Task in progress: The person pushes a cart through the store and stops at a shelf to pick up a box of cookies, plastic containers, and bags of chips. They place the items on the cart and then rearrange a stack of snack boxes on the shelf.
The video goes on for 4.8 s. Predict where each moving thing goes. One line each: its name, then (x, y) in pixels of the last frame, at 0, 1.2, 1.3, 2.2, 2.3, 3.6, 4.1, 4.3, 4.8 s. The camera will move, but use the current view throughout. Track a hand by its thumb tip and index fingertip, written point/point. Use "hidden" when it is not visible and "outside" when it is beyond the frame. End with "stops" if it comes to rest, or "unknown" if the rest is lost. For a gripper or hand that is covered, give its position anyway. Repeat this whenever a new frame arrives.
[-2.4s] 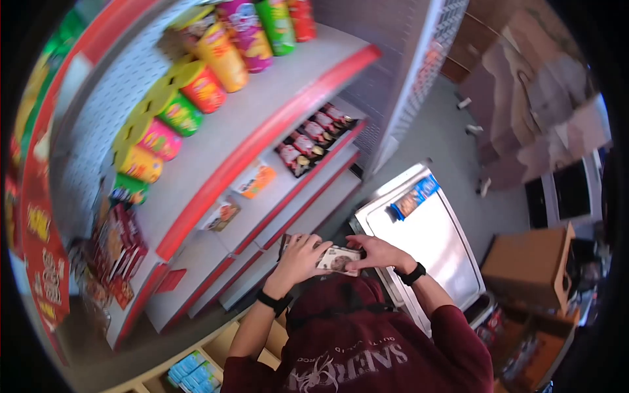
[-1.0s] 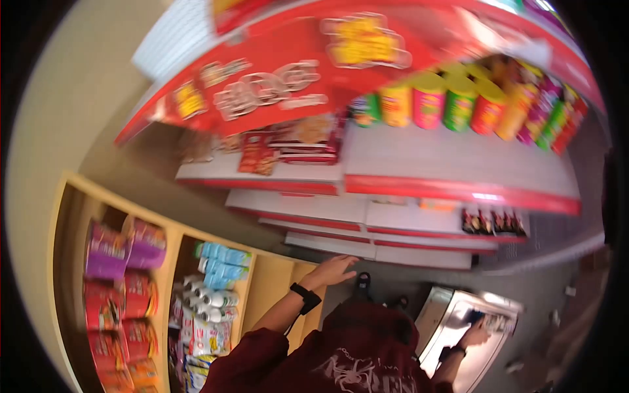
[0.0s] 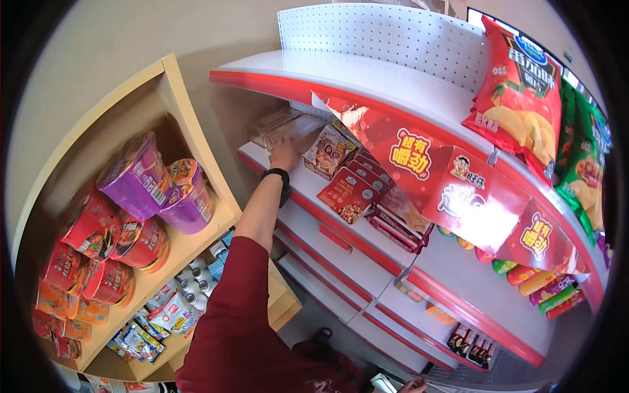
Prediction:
clear plastic clamshell containers: (288, 128) (284, 131) (285, 131) (274, 140) (273, 138) (278, 129) (295, 139) (316, 153) (359, 262)
left hand: (298, 153)/(290, 138) (290, 153)/(290, 141) (290, 152)/(289, 141) (274, 151)/(258, 158) (272, 151)/(257, 157) (279, 144)/(272, 140) (285, 162)/(278, 160) (292, 181)/(288, 175) (298, 299)/(301, 297)
right hand: (413, 382)/(421, 379) (408, 380)/(412, 380) (408, 381)/(411, 380) (403, 381)/(406, 380) (402, 381)/(405, 380) (400, 380)/(405, 377) (400, 377)/(402, 375) (402, 371)/(404, 369) (405, 352)/(412, 326)

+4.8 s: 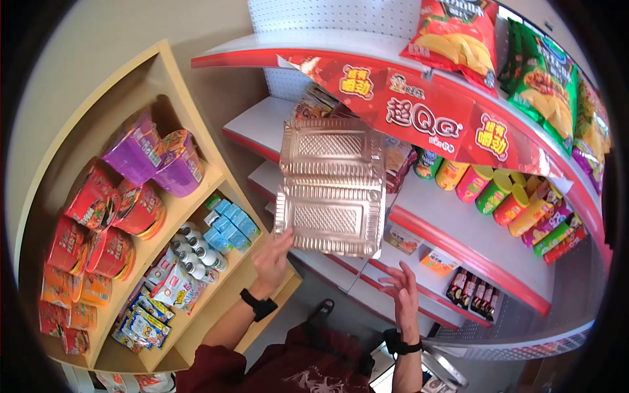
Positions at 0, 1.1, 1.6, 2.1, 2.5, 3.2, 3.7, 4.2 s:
clear plastic clamshell containers: (331, 187) (421, 391) outside outside (446, 392) (421, 272) (336, 172) (258, 102)
left hand: (286, 242)/(288, 238) (388, 367)/(422, 359) (396, 357)/(417, 349) (395, 342)/(409, 333) (400, 340)/(418, 326) (368, 294)/(381, 269) (294, 191)/(301, 175) (247, 112)/(248, 106)
right hand: (398, 289)/(402, 265) outside outside outside outside (466, 322)/(470, 291) (442, 288)/(440, 268) (432, 317)/(434, 306)

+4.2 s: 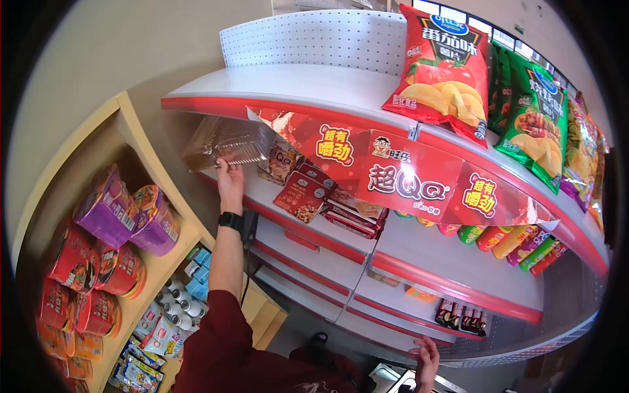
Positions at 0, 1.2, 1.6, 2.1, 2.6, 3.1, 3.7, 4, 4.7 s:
clear plastic clamshell containers: (231, 142) (226, 157) (232, 152) stops
red tomato chip bag: (443, 74) (443, 74) (443, 74) (443, 74) (445, 70) (507, 48) outside outside outside
left hand: (219, 159)/(220, 152) (244, 168)/(236, 166) (283, 196)/(276, 213) (403, 69)/(372, 57) (423, 87)/(399, 86) (469, 118)/(448, 70) (389, 354)/(391, 351) (388, 359)/(388, 354) (387, 350)/(389, 344)
right hand: (423, 348)/(424, 337) (384, 338)/(383, 333) (430, 326)/(433, 317) (545, 200)/(554, 180) (465, 100)/(494, 102) (548, 125)/(536, 100) outside outside outside

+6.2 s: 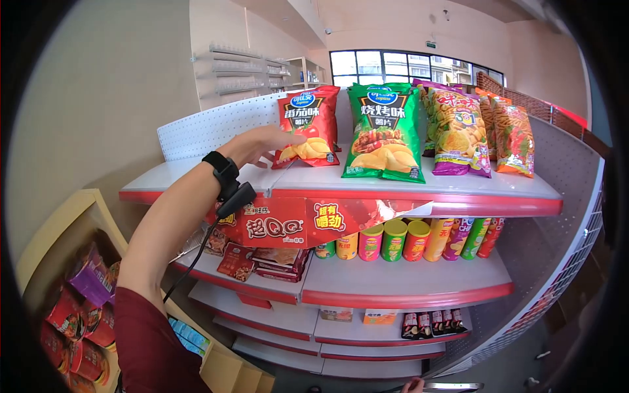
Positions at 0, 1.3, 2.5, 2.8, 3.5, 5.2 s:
red tomato chip bag: (305, 128) outside outside hidden hidden hidden
left hand: (311, 137)/(287, 142) outside/(409, 391) (342, 370)/(349, 354) (331, 338)/(336, 327) (221, 153)/(220, 156) unknown
right hand: (408, 382)/(412, 380) outside outside outside (359, 376)/(367, 383) unknown

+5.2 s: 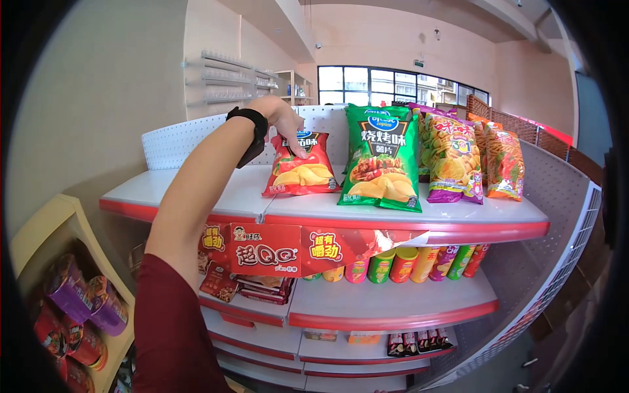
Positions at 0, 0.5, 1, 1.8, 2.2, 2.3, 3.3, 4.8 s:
red tomato chip bag: hidden (277, 160) (265, 123) outside outside outside outside hidden

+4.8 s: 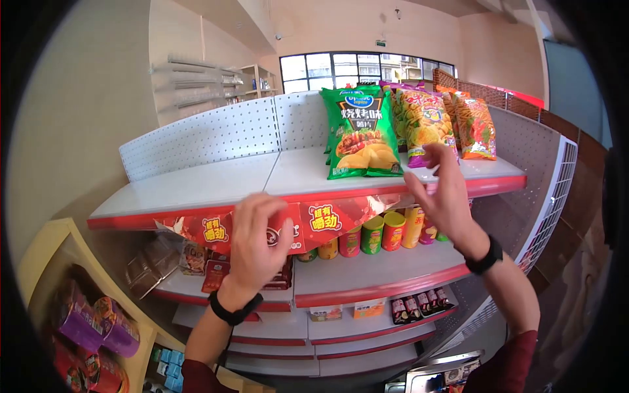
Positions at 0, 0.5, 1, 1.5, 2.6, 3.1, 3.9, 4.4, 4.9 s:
green barbecue chip bag: (362, 133) (361, 133) (443, 99) outside outside outside outside outside hidden
left hand: (286, 223)/(284, 208) (299, 196)/(293, 186) (296, 194)/(290, 185) (388, 361)/(401, 356) (380, 389)/(381, 386) (371, 385)/(371, 382) (349, 380)/(350, 377) (370, 375)/(373, 373) (394, 252)/(399, 233)
right hand: (409, 179)/(426, 155) (380, 159)/(399, 156) (464, 138)/(455, 132) outside outside outside outside (468, 391)/(474, 389) (441, 173)/(448, 158)

